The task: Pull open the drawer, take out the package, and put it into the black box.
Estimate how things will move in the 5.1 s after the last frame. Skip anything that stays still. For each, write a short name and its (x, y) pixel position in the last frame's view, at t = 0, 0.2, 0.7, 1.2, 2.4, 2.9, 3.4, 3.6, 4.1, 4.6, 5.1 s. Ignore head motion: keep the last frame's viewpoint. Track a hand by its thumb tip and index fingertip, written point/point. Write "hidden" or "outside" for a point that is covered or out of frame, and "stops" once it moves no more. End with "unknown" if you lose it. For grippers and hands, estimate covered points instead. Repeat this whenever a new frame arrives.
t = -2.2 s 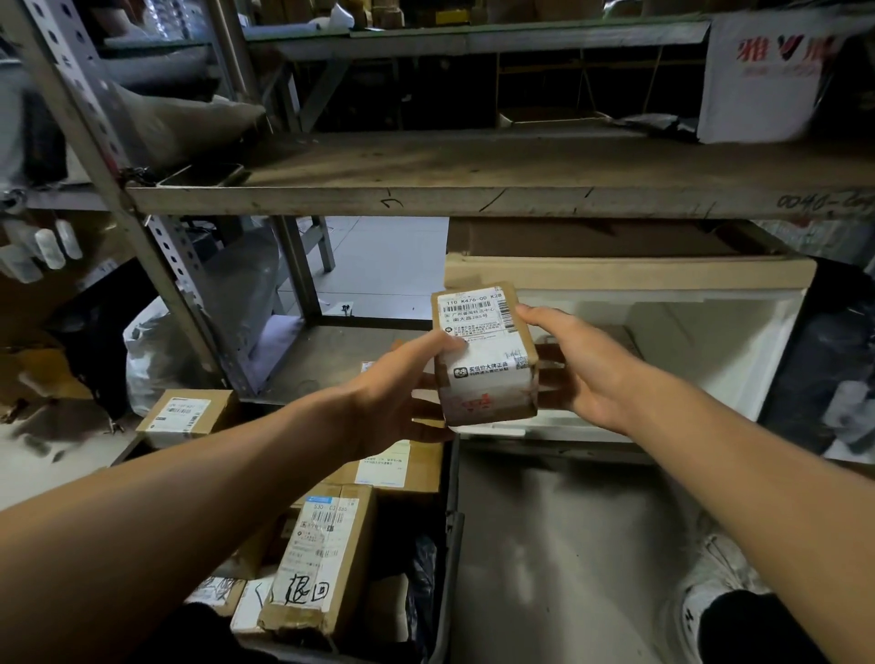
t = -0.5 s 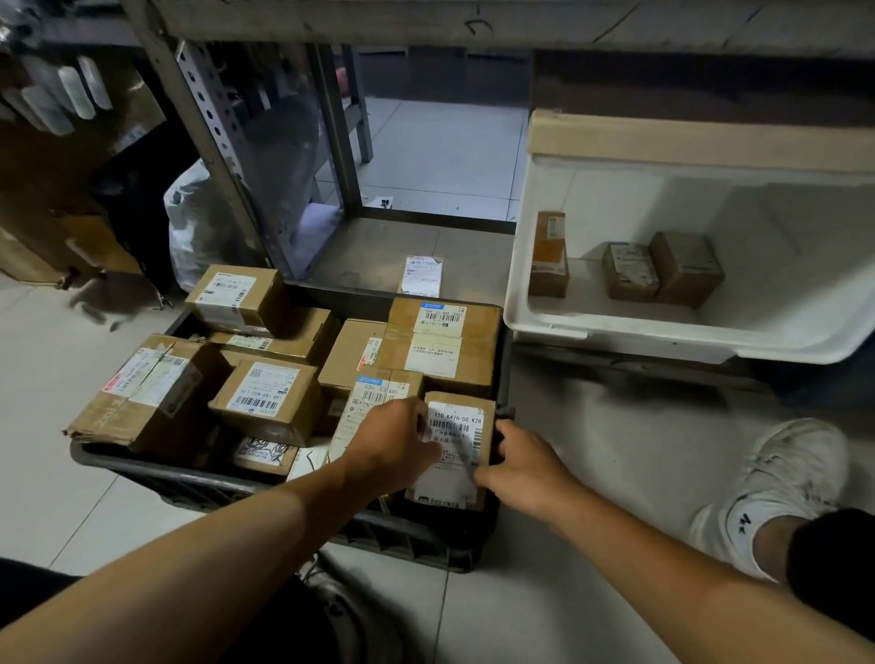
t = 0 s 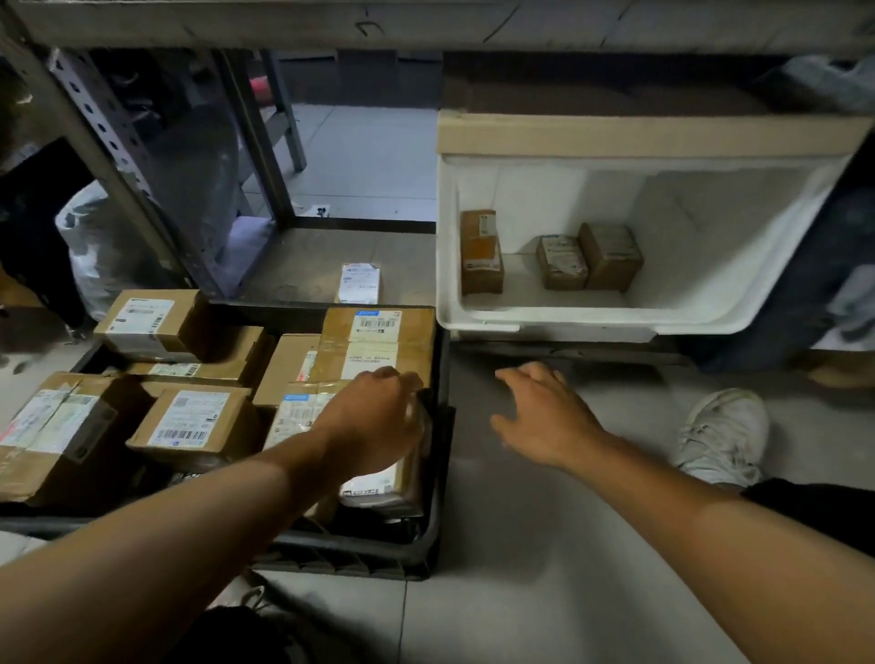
larger brown box with off-white label: (610, 255) (610, 255) (610, 255) (606, 239) (590, 248) (525, 213) (504, 204) (498, 205) (505, 183) (528, 162) (482, 168)
left hand: (419, 413)/(424, 382) (474, 391)/(480, 343) (572, 293)/(556, 274) (586, 253)/(578, 261) (567, 219)/(553, 230) (460, 144)/(457, 183) (438, 146)/(426, 182) (419, 139)/(417, 180) (431, 124)/(441, 191) (456, 144)/(455, 155) (425, 120)/(405, 159)
right hand: (490, 412)/(498, 366) (553, 365)/(560, 319) (601, 291)/(613, 271) (595, 249)/(621, 246) (619, 209)/(636, 207) (573, 161)/(554, 175) (596, 176)/(571, 176) (598, 230)/(575, 174) (586, 196)/(580, 162) (611, 135)/(596, 167) (581, 162)/(559, 161)

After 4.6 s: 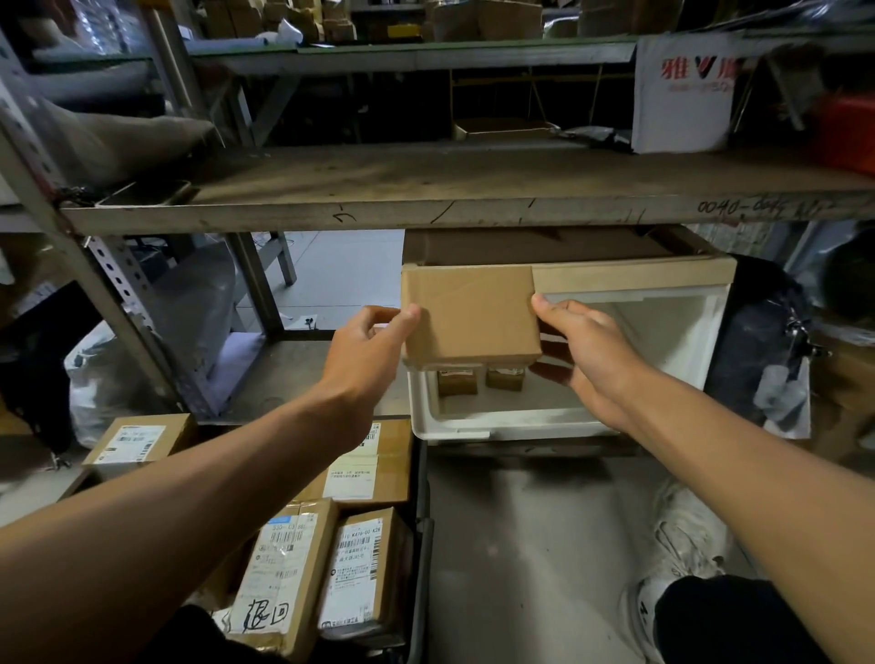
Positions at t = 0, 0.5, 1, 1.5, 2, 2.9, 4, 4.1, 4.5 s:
larger brown box with off-white label: (470, 316) (436, 320) (446, 351) (453, 350) (471, 338) (447, 354) (446, 349) (443, 342) (453, 351)
left hand: (412, 308)/(413, 315) (388, 292)/(376, 311) (387, 308)/(394, 324) (432, 313)/(436, 338) (430, 312)/(428, 337) (423, 322)/(403, 329) (449, 319)/(440, 345) (436, 316)/(441, 343) (412, 335)/(402, 327)
right hand: (530, 296)/(524, 316) (511, 315)/(493, 316) (503, 295)/(491, 335) (481, 328)/(472, 351) (497, 314)/(506, 325) (494, 319)/(487, 341) (491, 341)/(476, 342) (484, 331)/(472, 345) (494, 343)/(487, 345)

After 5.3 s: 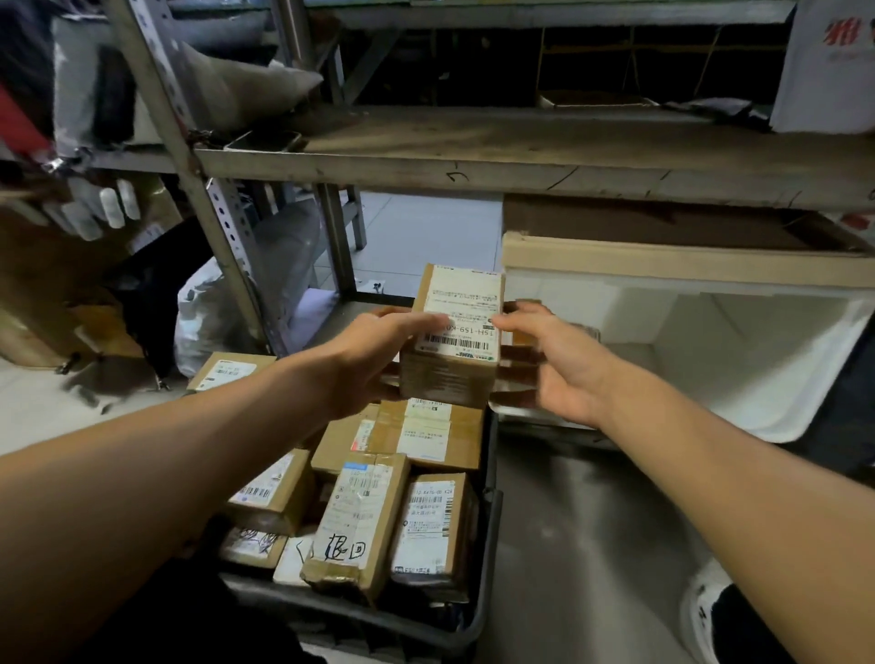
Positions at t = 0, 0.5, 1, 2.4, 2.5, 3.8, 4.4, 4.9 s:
larger brown box with off-white label: (454, 334) (419, 318) (332, 344) (320, 383) (323, 392) (424, 382) stops
small taped parcel with blue-marked label: hidden (577, 349) (577, 349) (577, 349) (577, 349) (577, 349) (587, 341) (602, 348)
left hand: (447, 323)/(443, 327) (400, 323)/(385, 332) (316, 334)/(314, 342) (324, 374)/(322, 368) (333, 394)/(328, 384) (583, 420)/(579, 369) (586, 359)/(575, 345) (604, 349)/(602, 349)
right hand: (487, 321)/(485, 309) (452, 314)/(465, 311) (395, 337)/(396, 341) (359, 391)/(371, 375) (364, 402)/(375, 376) (616, 401)/(618, 356) (594, 362)/(604, 358) (608, 345)/(607, 349)

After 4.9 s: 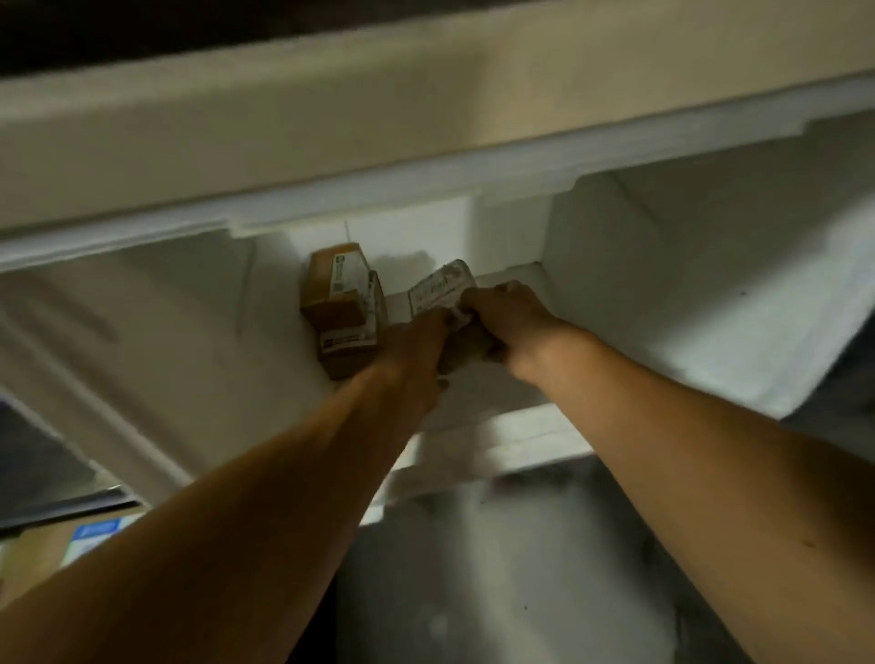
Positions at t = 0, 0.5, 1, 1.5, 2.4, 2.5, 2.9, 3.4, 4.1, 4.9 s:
small taped parcel with blue-marked label: (451, 312) (400, 434) hidden hidden hidden hidden hidden hidden hidden hidden
left hand: (452, 316)/(451, 315) (347, 451)/(345, 404) unknown
right hand: (458, 306)/(458, 311) (444, 372)/(455, 326) unknown

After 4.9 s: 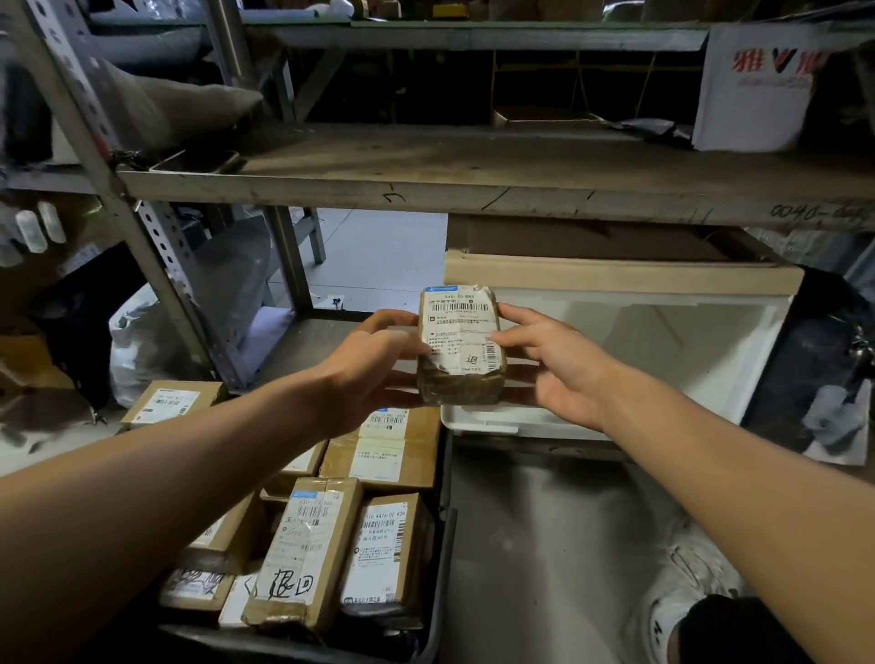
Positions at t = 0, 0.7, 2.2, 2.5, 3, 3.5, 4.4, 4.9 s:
small taped parcel with blue-marked label: (461, 344) (307, 439) (154, 502) (157, 504) (165, 507) (196, 500) hidden hidden
left hand: (428, 354)/(431, 328) (275, 461)/(293, 426) (137, 535)/(130, 494) (149, 544)/(147, 515) (163, 558)/(174, 545) (219, 489)/(218, 415) (537, 390)/(527, 349) (494, 310)/(484, 315)
right hand: (489, 339)/(479, 309) (340, 442)/(342, 397) (181, 503)/(180, 480) (181, 499)/(180, 461) (197, 534)/(188, 457) (279, 483)/(277, 420) (551, 397)/(554, 368) (515, 340)/(510, 334)

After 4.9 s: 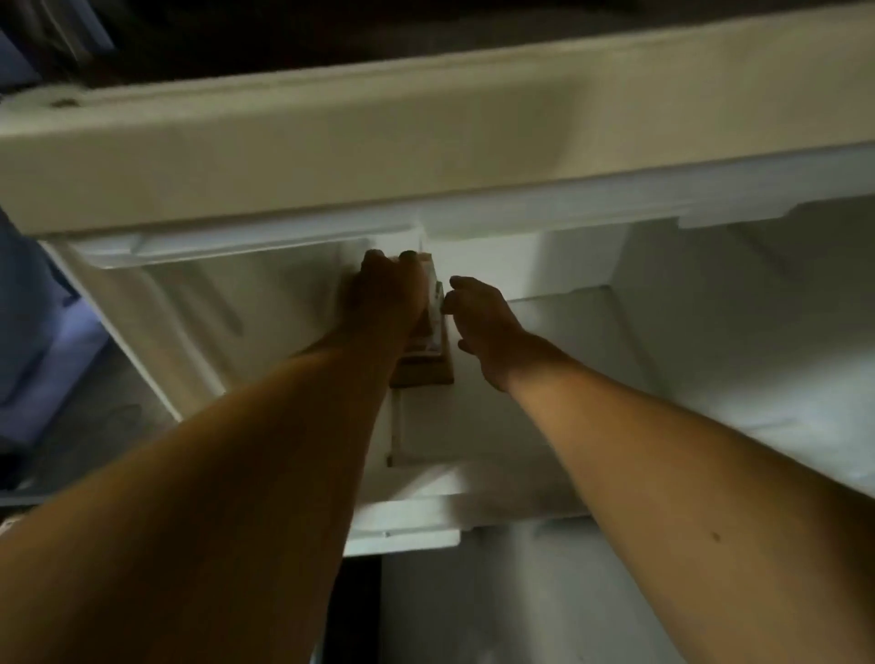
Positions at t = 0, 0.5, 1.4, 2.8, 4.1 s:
small box with orange tape: (417, 294) (448, 323) hidden hidden hidden
left hand: (406, 258)/(395, 268) (442, 335)/(433, 328) unknown
right hand: (453, 311)/(445, 298) (463, 341)/(460, 335) unknown

